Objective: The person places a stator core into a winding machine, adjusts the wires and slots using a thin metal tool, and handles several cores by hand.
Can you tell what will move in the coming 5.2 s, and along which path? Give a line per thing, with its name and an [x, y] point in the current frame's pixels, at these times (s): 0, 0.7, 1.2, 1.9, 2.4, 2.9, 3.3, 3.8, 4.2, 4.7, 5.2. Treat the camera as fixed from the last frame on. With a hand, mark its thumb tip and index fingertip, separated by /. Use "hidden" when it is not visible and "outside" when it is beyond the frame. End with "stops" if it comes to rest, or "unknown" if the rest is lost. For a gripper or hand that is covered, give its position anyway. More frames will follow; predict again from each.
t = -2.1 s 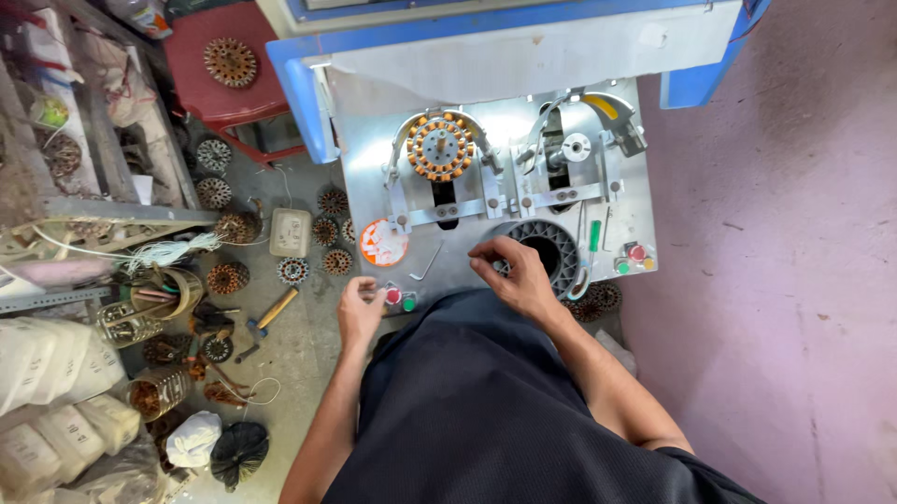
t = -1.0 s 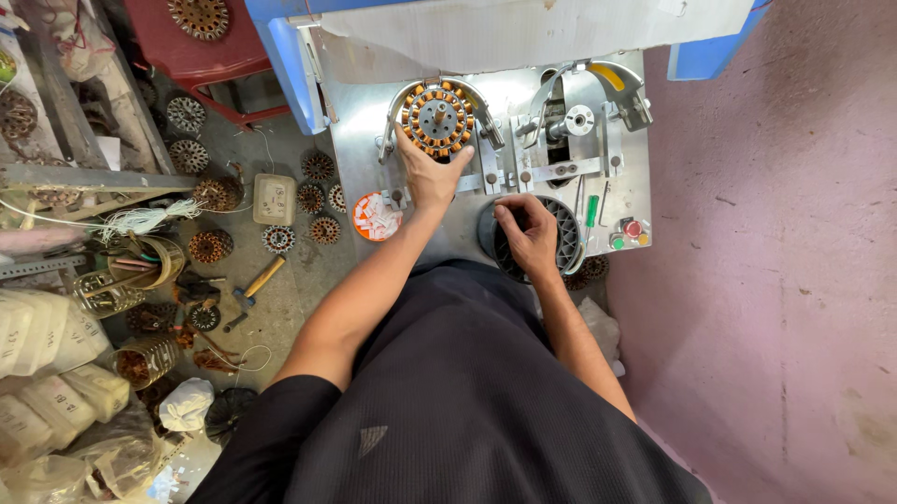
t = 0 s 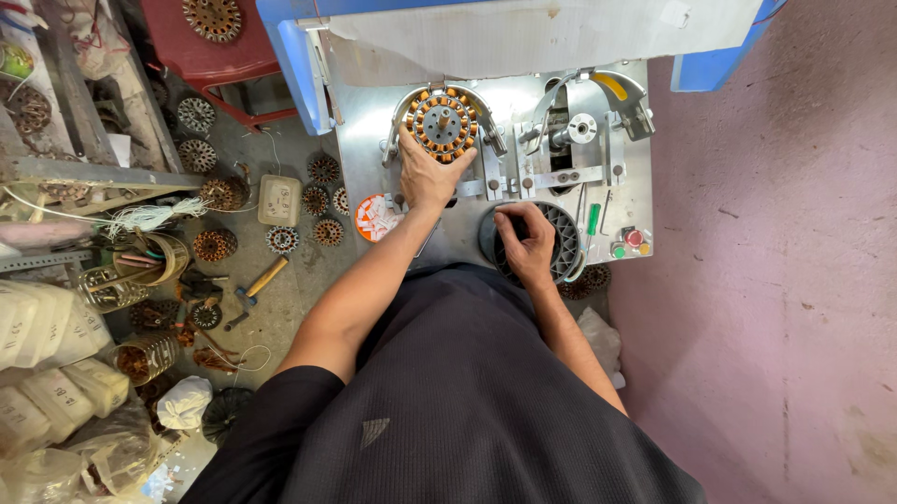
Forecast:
left hand: [473, 152]/[396, 124] [410, 244]/[403, 232] [387, 269]/[380, 259] [388, 269]/[378, 264] [388, 269]/[378, 264] [406, 260]/[403, 248] [405, 259]/[406, 254] [397, 252]/[394, 240] [385, 253]/[382, 244] [402, 262]/[399, 255] [420, 252]/[415, 247]

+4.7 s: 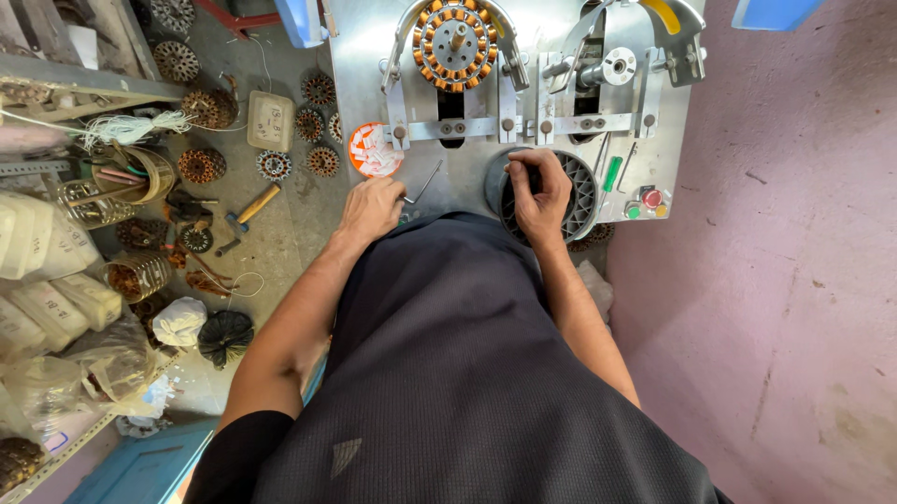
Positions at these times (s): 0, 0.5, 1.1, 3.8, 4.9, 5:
left hand: [402, 203]/[399, 195] [422, 196]/[417, 190] [454, 188]/[452, 181] [548, 216]/[551, 185] [555, 234]/[560, 210] [555, 235]/[560, 213]
right hand: [515, 161]/[514, 157] [521, 157]/[524, 151] [568, 193]/[576, 185] [571, 250]/[561, 248] [583, 241]/[569, 252] [591, 242]/[574, 261]

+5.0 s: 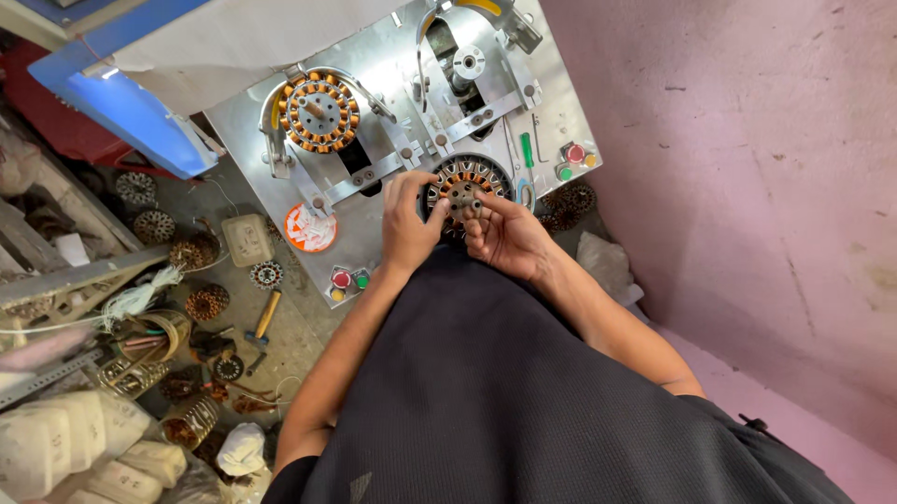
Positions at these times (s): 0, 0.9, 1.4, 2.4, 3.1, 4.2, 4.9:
stator core with white outer slots: [467, 197] [453, 194] [453, 184] [470, 179] stops
orange dish of white insulation pieces: [311, 227] [311, 227] [311, 227] [307, 222] [283, 225] [268, 210] [268, 210]
left hand: [444, 201]/[433, 179] [370, 223]/[357, 211] [319, 260]/[313, 246] [319, 243]/[271, 206] [304, 240]/[246, 212] [317, 246]/[273, 238] [244, 278]/[267, 286]
right hand: [482, 191]/[472, 216] [481, 185]/[497, 165] [477, 187]/[473, 178] [413, 234]/[422, 216] [406, 229]/[414, 216] [405, 235]/[411, 226] [412, 232]/[418, 228]

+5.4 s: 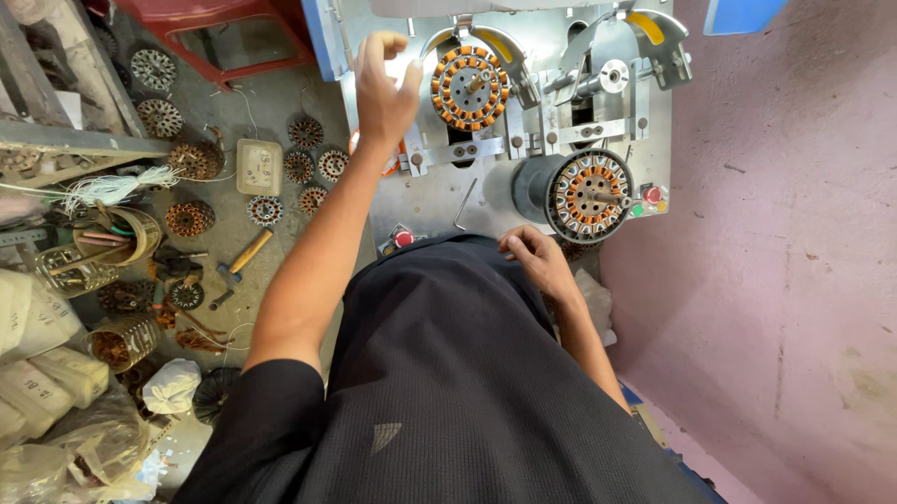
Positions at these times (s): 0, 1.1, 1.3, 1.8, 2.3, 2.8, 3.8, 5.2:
left hand: [412, 65]/[400, 50] [437, 4]/outside [454, 8]/outside [450, 38]/[450, 48] [465, 42]/[446, 42] [463, 130]/[437, 94] [528, 214]/[529, 183] [524, 225]/[528, 205]
right hand: [510, 237]/[502, 243] [627, 264]/[618, 240] [635, 258]/[626, 235] [650, 257]/[637, 235] [651, 258]/[638, 234] [535, 121]/[525, 107] [536, 154]/[519, 149] [512, 129]/[496, 134]

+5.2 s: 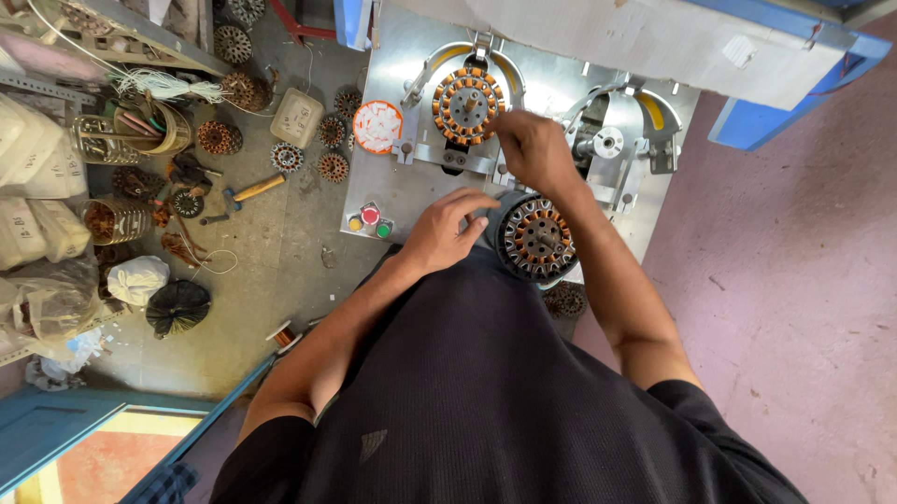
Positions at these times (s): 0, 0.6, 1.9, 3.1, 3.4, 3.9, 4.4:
copper-wound stator core: [468, 106] [468, 106] [508, 99] [505, 105] [506, 100] [501, 98] [499, 97]
L-shaped metal hex key: hidden [449, 193] [500, 168] [507, 156] [509, 153] [514, 147] [495, 149]
left hand: [482, 219]/[493, 202] [423, 200]/[425, 184] [497, 127]/[499, 122] [494, 132]/[493, 123] [495, 131]/[495, 118] stops
right hand: [504, 130]/[490, 128] [434, 229]/[438, 218] [505, 164]/[490, 168] [513, 151]/[506, 166] [516, 148]/[508, 163] [524, 142]/[518, 155] [497, 145]/[498, 150]

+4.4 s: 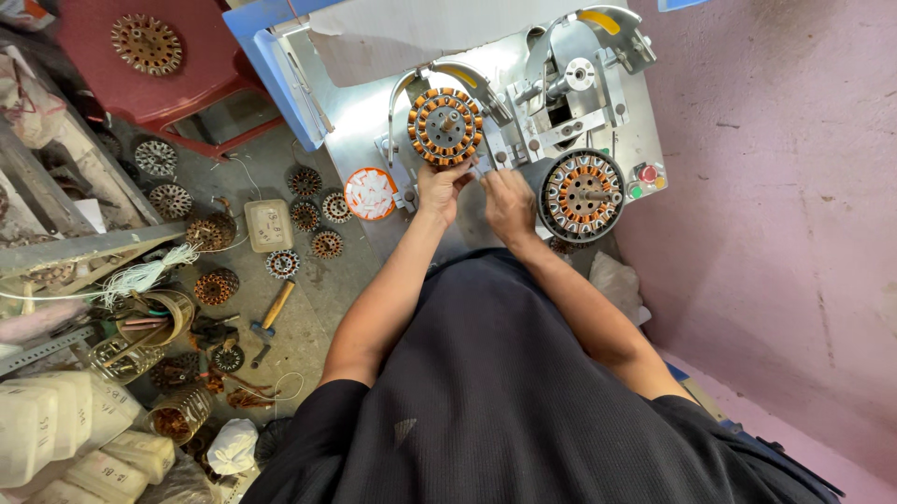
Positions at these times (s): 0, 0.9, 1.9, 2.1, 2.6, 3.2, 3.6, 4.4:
copper-wound stator core: [446, 127] [465, 113] [600, 65] [596, 68] stops
stator core with white outer slots: [583, 195] [583, 195] [583, 195] [583, 195] [583, 195] [601, 185] [481, 135] [456, 133]
L-shaped metal hex key: [478, 176] [457, 239] [456, 240] [455, 241] [458, 241] stops
left hand: [467, 163]/[462, 149] [449, 234]/[447, 219] [448, 242]/[448, 229] [447, 241]/[449, 231] [455, 242]/[453, 230] [496, 220]/[492, 204] [470, 159]/[447, 145] [449, 139]/[425, 127]
right hand: [484, 181]/[488, 184] [466, 95]/[481, 102] [615, 61]/[619, 65] [618, 63]/[622, 61] [612, 60]/[638, 28] [621, 185]/[632, 181] [498, 155]/[503, 142] [468, 152]/[470, 143]

